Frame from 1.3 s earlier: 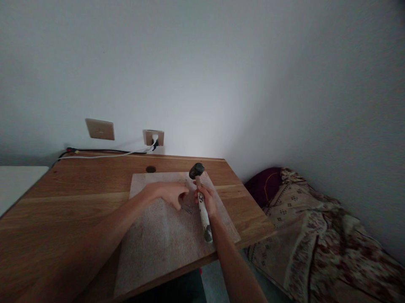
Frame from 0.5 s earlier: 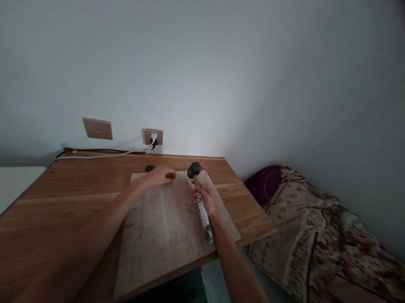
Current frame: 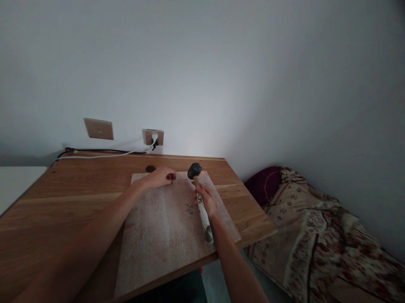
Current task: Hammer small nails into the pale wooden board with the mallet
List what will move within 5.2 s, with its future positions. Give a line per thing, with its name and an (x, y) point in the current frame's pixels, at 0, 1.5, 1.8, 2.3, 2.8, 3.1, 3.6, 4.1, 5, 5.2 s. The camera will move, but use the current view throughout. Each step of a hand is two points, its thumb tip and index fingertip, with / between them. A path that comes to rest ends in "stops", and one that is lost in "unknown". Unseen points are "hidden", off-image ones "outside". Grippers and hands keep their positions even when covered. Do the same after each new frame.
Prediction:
black mallet with white handle: (201, 200) (188, 204) (188, 204) (198, 199) (201, 198) (198, 200) (191, 204) (188, 205) (184, 205) (184, 205)
left hand: (169, 181)/(173, 182) (173, 183)/(177, 175) (173, 183)/(178, 175) (175, 186)/(174, 182) (184, 209)/(184, 210) (169, 180)/(174, 182) (163, 181)/(167, 183) (166, 183)/(171, 179) stops
right hand: (197, 187)/(192, 184) (182, 191)/(177, 193) (182, 190)/(177, 189) (195, 183)/(190, 181) (200, 182)/(196, 179) (196, 183)/(190, 181) (185, 189)/(179, 187) (181, 191)/(176, 191) (177, 191)/(175, 196) (177, 190)/(177, 197)

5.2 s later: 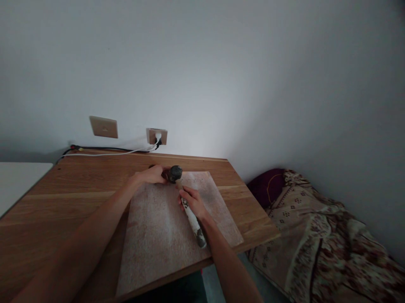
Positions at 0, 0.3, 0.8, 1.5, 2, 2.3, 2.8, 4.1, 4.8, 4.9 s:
black mallet with white handle: (186, 205) (187, 206) (201, 198) (203, 197) (203, 197) (203, 197) (202, 198) (184, 200) stops
left hand: (167, 183)/(173, 178) (166, 182)/(173, 177) (173, 183)/(174, 177) (182, 211)/(185, 213) (182, 206)/(182, 208) (182, 207)/(182, 209) (184, 210)/(187, 211) (161, 181)/(163, 181) stops
right hand: (180, 190)/(179, 196) (180, 191)/(177, 196) (198, 181)/(191, 179) (202, 179)/(196, 177) (201, 180)/(195, 178) (201, 180)/(195, 177) (201, 180)/(195, 178) (180, 184)/(175, 183) stops

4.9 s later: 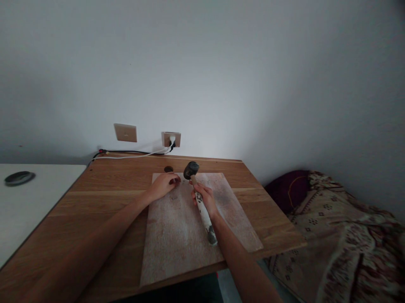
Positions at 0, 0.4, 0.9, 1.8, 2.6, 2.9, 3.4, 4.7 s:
black mallet with white handle: (200, 202) (197, 205) (195, 207) (199, 203) (196, 205) (191, 206) (190, 206) (212, 234)
left hand: (176, 183)/(180, 183) (176, 183)/(180, 176) (175, 183)/(180, 175) (168, 189)/(169, 189) (169, 184)/(174, 181) (172, 184)/(175, 176) (170, 185)/(176, 175) (162, 207)/(160, 196)
right hand: (195, 185)/(189, 185) (190, 189)/(185, 189) (187, 191)/(184, 196) (192, 187)/(187, 187) (189, 188)/(183, 188) (182, 193)/(180, 197) (182, 192)/(180, 197) (227, 224)/(223, 217)

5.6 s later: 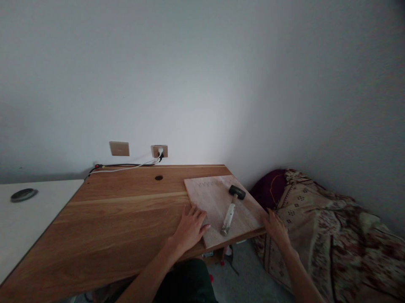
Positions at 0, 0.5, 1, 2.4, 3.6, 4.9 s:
pale wooden board: (224, 207) (193, 218) (178, 225) (179, 212) stops
bunch of small nails: (209, 184) (209, 184) (209, 184) (209, 184) (195, 174) (163, 198)
left hand: (208, 226)/(208, 217) (166, 229)/(167, 223) (156, 195)/(161, 193) (167, 184)/(164, 189) (170, 180)/(168, 185) (166, 192)/(166, 194)
right hand: (263, 214)/(262, 209) (246, 235)/(243, 230) (200, 187)/(200, 186) (192, 177)/(195, 185) (190, 170)/(189, 178) (175, 187)/(169, 186)

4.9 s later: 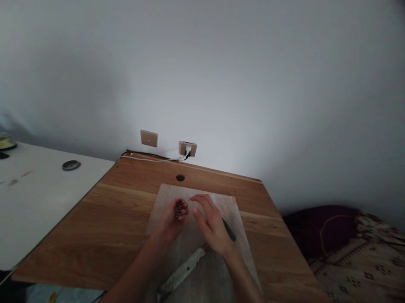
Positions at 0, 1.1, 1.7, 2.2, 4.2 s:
black mallet with white handle: (199, 255) (199, 255) (199, 255) (199, 255) (180, 259)
pale wooden board: (195, 241) (189, 242) (131, 221) (134, 221) (179, 232)
left hand: (184, 200)/(184, 203) (147, 235)/(145, 221) (77, 205)/(76, 205) (82, 211)/(78, 207) (143, 264)/(149, 250)
right hand: (195, 209)/(188, 202) (241, 255)/(241, 251) (176, 241)/(175, 234) (178, 235)/(176, 230) (184, 241)/(186, 257)

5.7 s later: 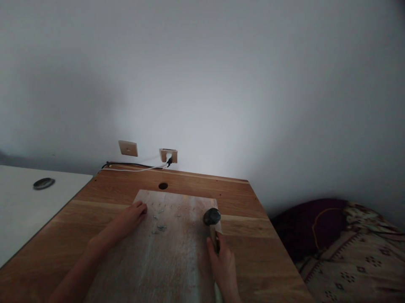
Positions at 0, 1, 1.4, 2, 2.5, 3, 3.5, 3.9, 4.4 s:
black mallet with white handle: (216, 247) (219, 257) (220, 254) (214, 245) (210, 244) (210, 244) (208, 245) (213, 255) (214, 253)
left hand: (144, 213)/(144, 217) (199, 211)/(205, 210) (200, 210)/(205, 208) (198, 212)/(204, 206) (199, 211)/(205, 203) (198, 213)/(205, 204) (199, 211)/(205, 205) (177, 215)/(184, 214) (191, 212)/(197, 211)
right hand: (211, 237)/(211, 234) (215, 236)/(212, 233) (214, 227)/(210, 237) (209, 217)/(209, 227) (206, 216)/(207, 227) (207, 218)/(207, 230) (206, 219)/(206, 231) (211, 227)/(210, 241) (212, 230)/(209, 238)

